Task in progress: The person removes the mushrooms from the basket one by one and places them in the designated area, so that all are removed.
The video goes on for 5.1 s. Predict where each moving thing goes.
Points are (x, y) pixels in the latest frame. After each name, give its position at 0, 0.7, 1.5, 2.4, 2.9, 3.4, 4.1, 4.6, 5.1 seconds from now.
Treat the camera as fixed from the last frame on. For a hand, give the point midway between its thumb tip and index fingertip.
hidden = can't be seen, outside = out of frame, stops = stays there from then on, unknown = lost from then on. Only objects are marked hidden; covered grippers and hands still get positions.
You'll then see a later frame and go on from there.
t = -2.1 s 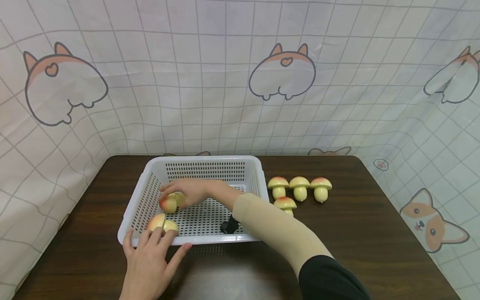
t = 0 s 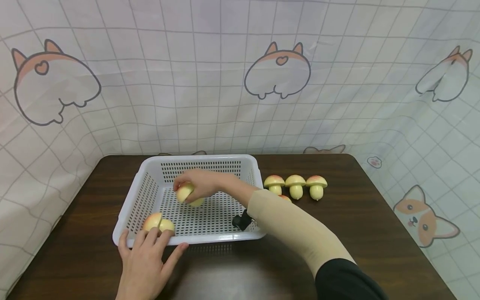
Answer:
yellow toy mushroom with red-tinged cap: (188, 195) (196, 193) (205, 194) (225, 195) (238, 195) (257, 193) (284, 196) (297, 201) (307, 204)
right hand: (183, 196) (189, 194) (199, 194) (217, 194) (231, 192) (250, 189) (277, 192) (290, 196) (300, 198)

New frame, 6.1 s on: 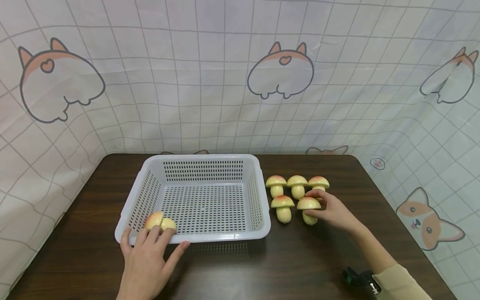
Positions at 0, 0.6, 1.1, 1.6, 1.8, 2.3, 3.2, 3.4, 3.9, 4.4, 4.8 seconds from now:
right hand: (302, 202) (306, 201) (302, 200) (303, 199) (304, 198) (303, 199) (306, 195) (306, 190) (291, 176) (267, 168) (247, 165)

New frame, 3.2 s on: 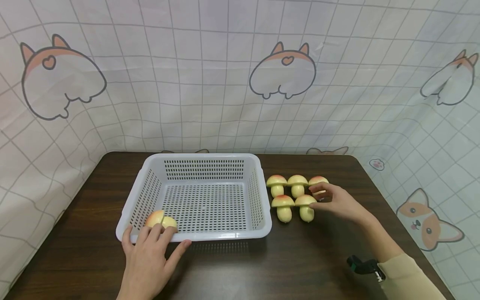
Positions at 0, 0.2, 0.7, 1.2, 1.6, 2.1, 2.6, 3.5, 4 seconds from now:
right hand: (307, 195) (307, 190) (291, 176) (268, 168) (248, 164) (227, 167) (204, 175) (179, 197) (173, 208)

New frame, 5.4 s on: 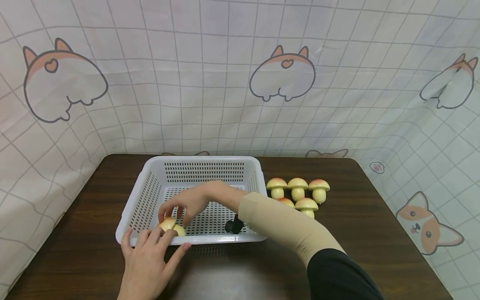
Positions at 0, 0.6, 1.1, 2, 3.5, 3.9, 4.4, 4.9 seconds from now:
yellow toy mushroom with red-tinged cap: (172, 227) (188, 228) (192, 227) (204, 214) (227, 189) (233, 186) (247, 186) (264, 186)
right hand: (176, 222) (187, 226) (189, 229) (199, 213) (220, 186) (227, 183) (240, 182) (257, 182)

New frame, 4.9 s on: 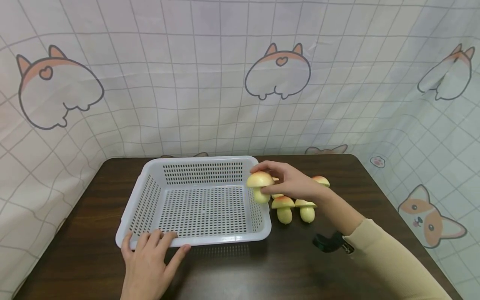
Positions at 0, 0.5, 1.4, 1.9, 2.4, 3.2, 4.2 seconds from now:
yellow toy mushroom with red-tinged cap: (260, 185) (277, 186) (305, 194) (319, 199) (329, 202) (332, 208) (329, 207)
right hand: (254, 181) (272, 182) (300, 189) (314, 192) (322, 194) (325, 199) (324, 198)

